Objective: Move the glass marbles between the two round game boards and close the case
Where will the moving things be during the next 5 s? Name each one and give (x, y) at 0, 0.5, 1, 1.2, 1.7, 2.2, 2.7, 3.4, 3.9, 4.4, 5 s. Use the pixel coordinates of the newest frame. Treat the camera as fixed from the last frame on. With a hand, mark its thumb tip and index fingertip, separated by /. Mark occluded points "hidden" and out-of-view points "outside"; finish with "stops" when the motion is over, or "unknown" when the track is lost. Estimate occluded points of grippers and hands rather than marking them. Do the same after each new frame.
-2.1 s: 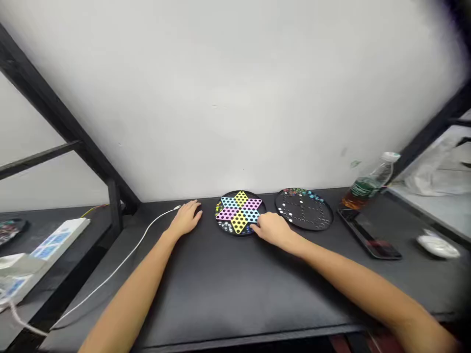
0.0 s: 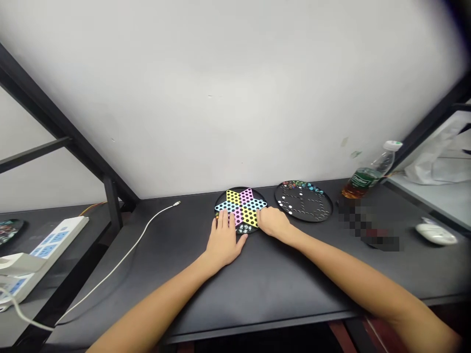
bunch of dark blue marbles: hidden hidden (283, 194) (281, 195) hidden hidden hidden (304, 180) hidden hidden hidden
left hand: (244, 234)/(233, 215) (244, 235)/(236, 215) (243, 234)/(236, 215) (243, 234)/(236, 215) (243, 234)/(236, 215) (246, 240)/(241, 222) (247, 240)/(240, 219) stops
right hand: (258, 212)/(262, 219) (260, 200)/(265, 213) (276, 189)/(279, 191) (274, 191)/(274, 190) (270, 187)/(271, 196) (261, 205)/(267, 208) (263, 214)/(266, 219) (296, 175)/(302, 180) (294, 185)/(302, 189) (293, 188)/(300, 187) (293, 186)/(297, 184)

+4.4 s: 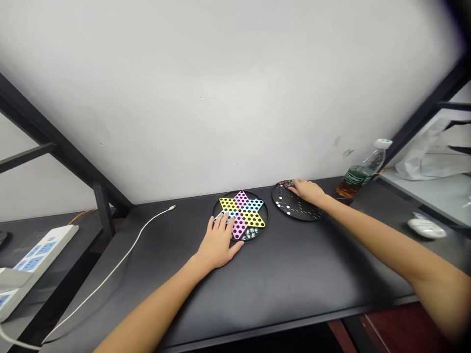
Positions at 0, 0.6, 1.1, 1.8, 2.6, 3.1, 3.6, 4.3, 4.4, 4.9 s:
left hand: (242, 241)/(236, 220) (242, 242)/(236, 220) (242, 241)/(236, 219) (241, 241)/(236, 220) (232, 241)/(228, 216) (241, 241)/(228, 226) (233, 245)/(228, 216) stops
right hand: (288, 188)/(295, 187) (289, 186)/(292, 184) (298, 174)/(299, 177) (304, 193)/(303, 191) (287, 205)/(286, 207) (255, 222)/(251, 217) (253, 214)/(252, 211) (249, 212)/(252, 216) (250, 212)/(252, 217) (249, 213)/(255, 221)

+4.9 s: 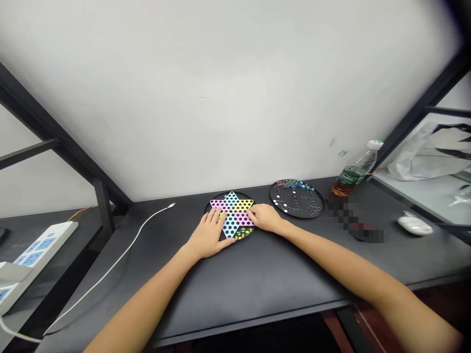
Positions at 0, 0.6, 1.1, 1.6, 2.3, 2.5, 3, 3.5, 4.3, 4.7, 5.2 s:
round board with colorful star: (231, 214) (231, 215) (231, 215) (232, 214) (232, 214) (231, 214) (227, 215) (233, 226) stops
bunch of pale clear marbles: hidden (285, 188) hidden hidden (304, 188) stops
right hand: (247, 211)/(253, 219) (278, 179)/(281, 182) (300, 184)/(304, 190) (296, 187)/(300, 189) (309, 178)/(311, 185) (313, 198)/(317, 198) (276, 209)/(279, 211) (256, 224)/(255, 226) stops

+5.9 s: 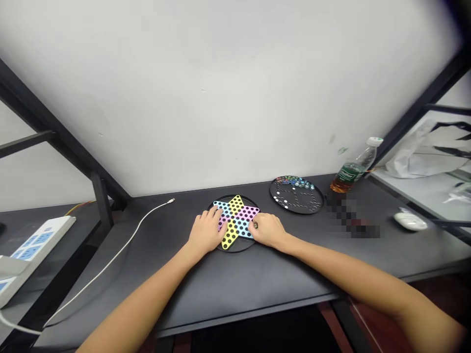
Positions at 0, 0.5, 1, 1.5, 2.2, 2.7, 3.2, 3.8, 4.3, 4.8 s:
round board with colorful star: (235, 222) (235, 222) (234, 222) (234, 223) (234, 219) (234, 218) (234, 217) (231, 215) (225, 212) (225, 212)
bunch of yellow marbles: (255, 226) (256, 225) hidden hidden hidden hidden (279, 184) stops
left hand: (225, 222)/(223, 212) (225, 222)/(224, 212) (225, 222)/(224, 212) (226, 222)/(224, 212) (225, 220)/(222, 211) (224, 220)/(222, 210) (224, 218)/(222, 207) (214, 212)/(214, 203) (198, 206)/(200, 200) (193, 211)/(190, 201)
right hand: (253, 223)/(256, 230) (252, 223)/(256, 231) (252, 222)/(255, 230) (252, 221)/(257, 231) (272, 184)/(276, 190) (272, 182)/(274, 182) (282, 186)/(280, 188) (265, 223)/(259, 220) (256, 215)/(251, 203) (254, 213)/(250, 201)

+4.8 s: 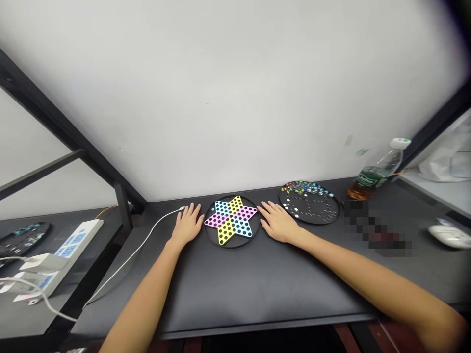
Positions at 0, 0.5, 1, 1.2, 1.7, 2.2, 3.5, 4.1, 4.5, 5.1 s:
bunch of yellow marbles: (288, 189) (288, 189) (288, 189) (288, 189) (288, 189) (288, 189) (288, 189) (299, 185) (306, 182) hidden
right hand: (261, 220)/(258, 207) (261, 220)/(258, 207) (261, 220)/(259, 207) (261, 220)/(259, 207) (261, 220)/(259, 207) (261, 219)/(258, 207) (288, 180)/(288, 182) (288, 192)/(286, 191) (303, 175)/(303, 177) (289, 184)/(292, 185)

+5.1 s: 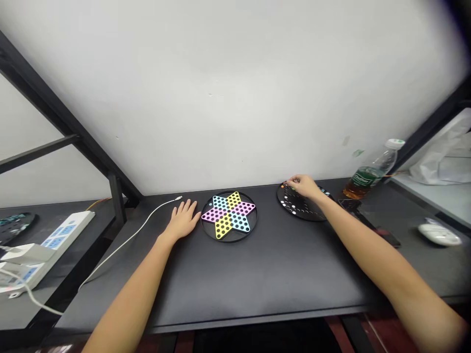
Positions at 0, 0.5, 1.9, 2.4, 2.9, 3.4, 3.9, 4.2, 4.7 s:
bunch of yellow marbles: hidden hidden hidden hidden (309, 173) hidden hidden hidden (299, 177)
right hand: (287, 182)/(289, 183) (303, 175)/(305, 179) (292, 188)/(291, 186) (294, 190)/(294, 188) (308, 170)/(310, 173) (302, 177)/(304, 183) (305, 176)/(307, 179) (301, 193)/(301, 188) (299, 174)/(302, 179)

